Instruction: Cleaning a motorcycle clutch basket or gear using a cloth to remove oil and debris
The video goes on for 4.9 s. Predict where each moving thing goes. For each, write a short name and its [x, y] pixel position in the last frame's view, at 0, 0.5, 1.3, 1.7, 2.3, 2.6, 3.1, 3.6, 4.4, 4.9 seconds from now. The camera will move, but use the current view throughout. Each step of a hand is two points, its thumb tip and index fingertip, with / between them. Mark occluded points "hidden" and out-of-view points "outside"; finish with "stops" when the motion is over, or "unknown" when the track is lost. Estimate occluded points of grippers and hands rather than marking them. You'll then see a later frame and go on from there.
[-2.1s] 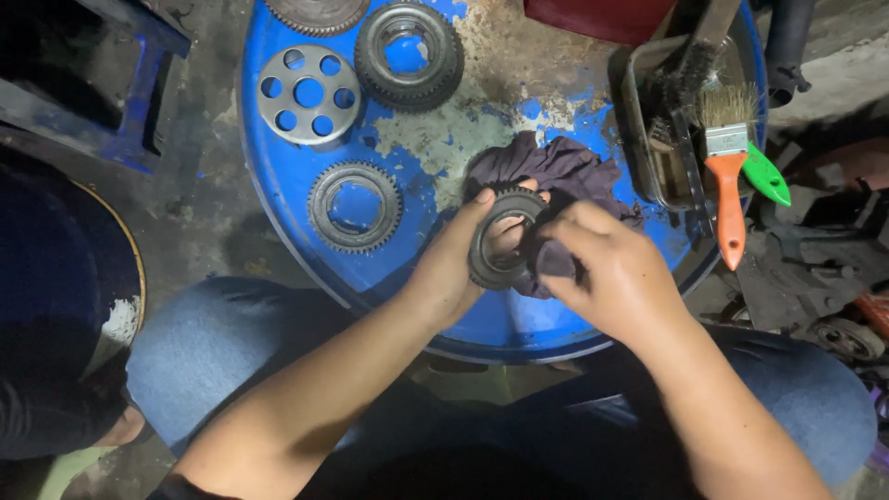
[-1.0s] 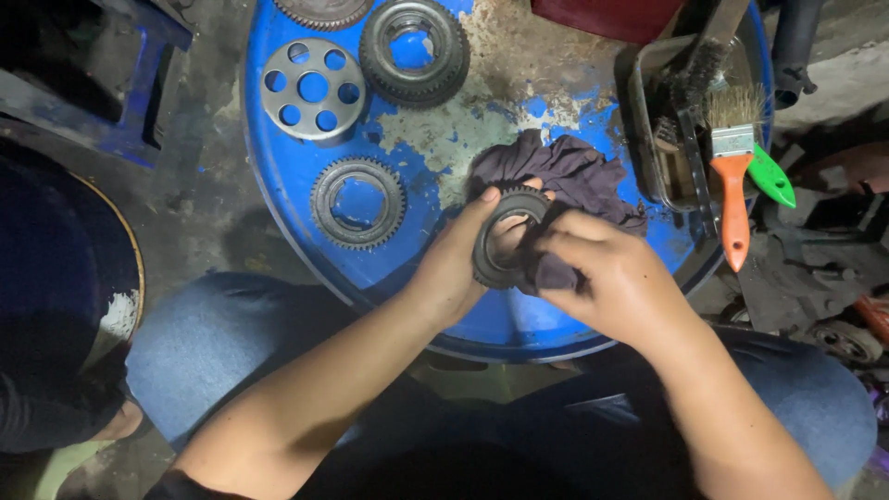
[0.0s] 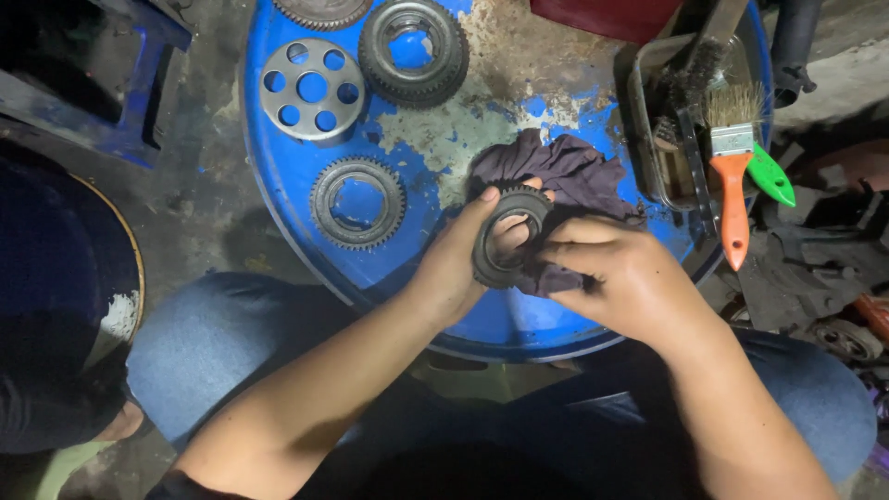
left hand: [506, 172]/[531, 195] [505, 173]/[539, 199] [493, 193]/[534, 185] [492, 192]/[532, 187] [492, 191]/[533, 185] [489, 191]/[532, 184] [491, 192]/[535, 183] [490, 191]/[534, 182] [495, 175]/[534, 194] [500, 167]/[530, 195]
right hand: [535, 274]/[535, 261] [552, 263]/[547, 255] [553, 295]/[535, 268] [556, 277]/[532, 251] [552, 263]/[541, 235] [556, 244]/[542, 221] [550, 264]/[544, 239] [550, 253]/[541, 241] [538, 253]/[545, 230] [544, 247]/[553, 228]

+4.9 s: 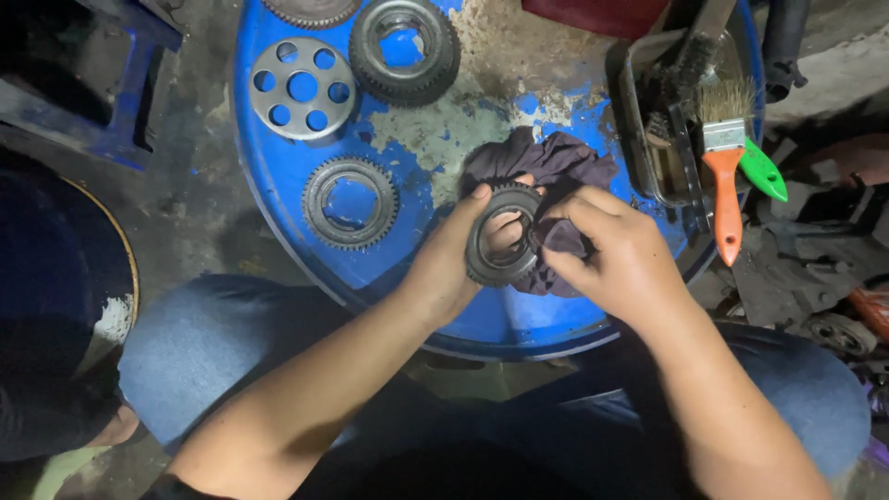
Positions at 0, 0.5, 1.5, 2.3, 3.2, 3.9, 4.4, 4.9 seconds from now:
dark steel ring gear: [506, 233] [507, 234] [499, 210] [481, 141] [503, 209] [499, 205] [499, 211] [500, 216]
purple cloth rag: [554, 197] [559, 199] [571, 256] [561, 219] [562, 201] [555, 190] [553, 181] [553, 194]
left hand: [495, 164]/[526, 192] [500, 165]/[532, 193] [442, 158]/[525, 158] [409, 107]/[497, 81] [475, 181]/[528, 191] [486, 152]/[531, 187] [490, 147]/[534, 190] [477, 156]/[521, 196]
right hand: [540, 244]/[548, 225] [536, 258]/[541, 235] [564, 260]/[569, 248] [572, 206]/[580, 181] [553, 229]/[557, 208] [548, 217]/[542, 210] [528, 236]/[520, 236] [551, 213]/[557, 215]

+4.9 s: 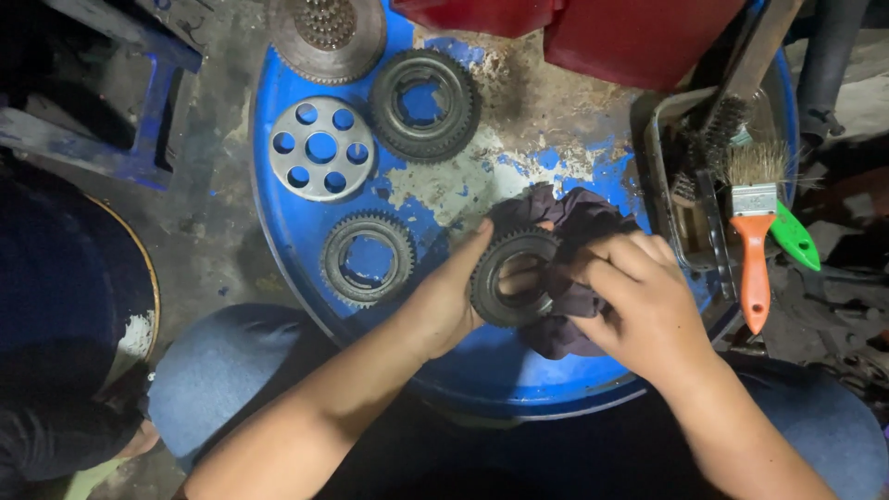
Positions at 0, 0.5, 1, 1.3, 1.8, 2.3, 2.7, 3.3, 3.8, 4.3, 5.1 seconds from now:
purple cloth rag: [572, 264] [569, 255] [574, 262] [573, 264] [570, 271] [563, 250] [563, 241] [567, 241] [572, 241] [578, 245] [566, 241]
left hand: [495, 220]/[539, 252] [496, 215]/[547, 248] [505, 217]/[546, 251] [496, 225]/[547, 224] [503, 227]/[538, 245] [523, 224]/[534, 244] [518, 228]/[529, 252] [517, 228]/[527, 246] [525, 223]/[536, 235] [524, 223]/[525, 239] [515, 227]/[525, 239]
right hand: [570, 283]/[576, 286] [554, 309]/[566, 319] [586, 279]/[565, 277] [587, 303]/[552, 287] [576, 271]/[567, 253] [549, 286]/[549, 261] [549, 293]/[540, 266] [546, 296]/[525, 276] [535, 306]/[508, 296] [528, 310]/[513, 306] [545, 300]/[530, 277]

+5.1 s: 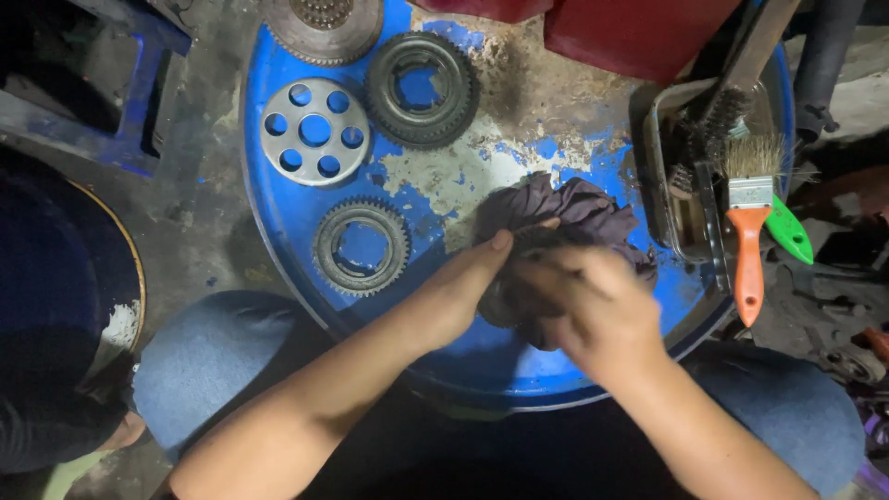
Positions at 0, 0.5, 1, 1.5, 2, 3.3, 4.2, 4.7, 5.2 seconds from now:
dark steel ring gear: [521, 278] [523, 279] [523, 279] [522, 280] [522, 281] [523, 284] [521, 263] [526, 258] [528, 255]
purple cloth rag: [565, 233] [556, 249] [556, 247] [554, 247] [554, 247] [553, 256] [591, 246] [593, 261] [596, 258]
left hand: [516, 216]/[524, 231] [515, 218]/[531, 233] [522, 207]/[547, 231] unknown
right hand: [543, 292]/[528, 269] [554, 274]/[550, 255] [549, 274]/[546, 271] [555, 282]/[542, 263] [554, 286]/[541, 267] [559, 272]/[552, 254] [472, 386]/[499, 279] [463, 376]/[504, 269] [472, 378]/[508, 265]

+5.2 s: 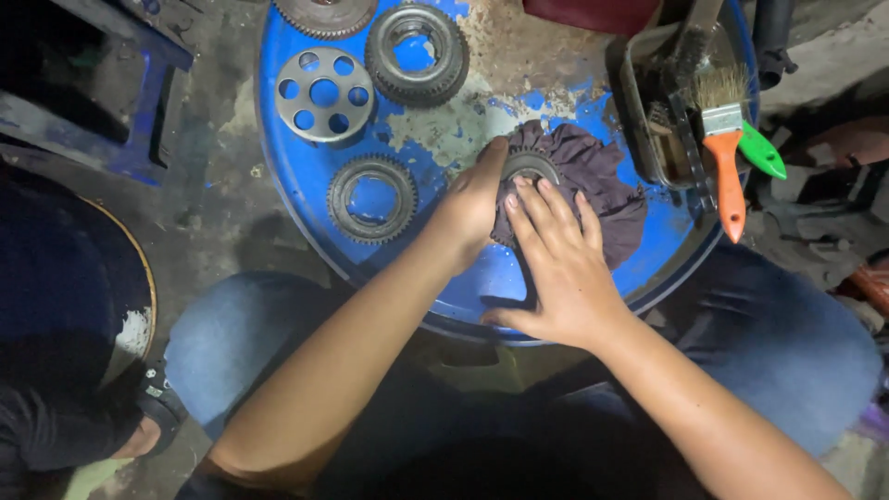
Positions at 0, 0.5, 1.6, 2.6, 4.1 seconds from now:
dark steel ring gear: [525, 194] [537, 182] [526, 134] [541, 145] [522, 124]
purple cloth rag: [588, 186] [591, 163] [590, 175] [587, 183] [568, 206]
left hand: [498, 136]/[508, 145] [509, 125]/[533, 146] [493, 90]/[536, 70] [514, 112]/[566, 87] [466, 83]/[547, 62]
right hand: [483, 321]/[508, 200] [521, 237]/[511, 195] [606, 123]/[620, 89] [594, 130]/[605, 110] [554, 173]/[555, 148]

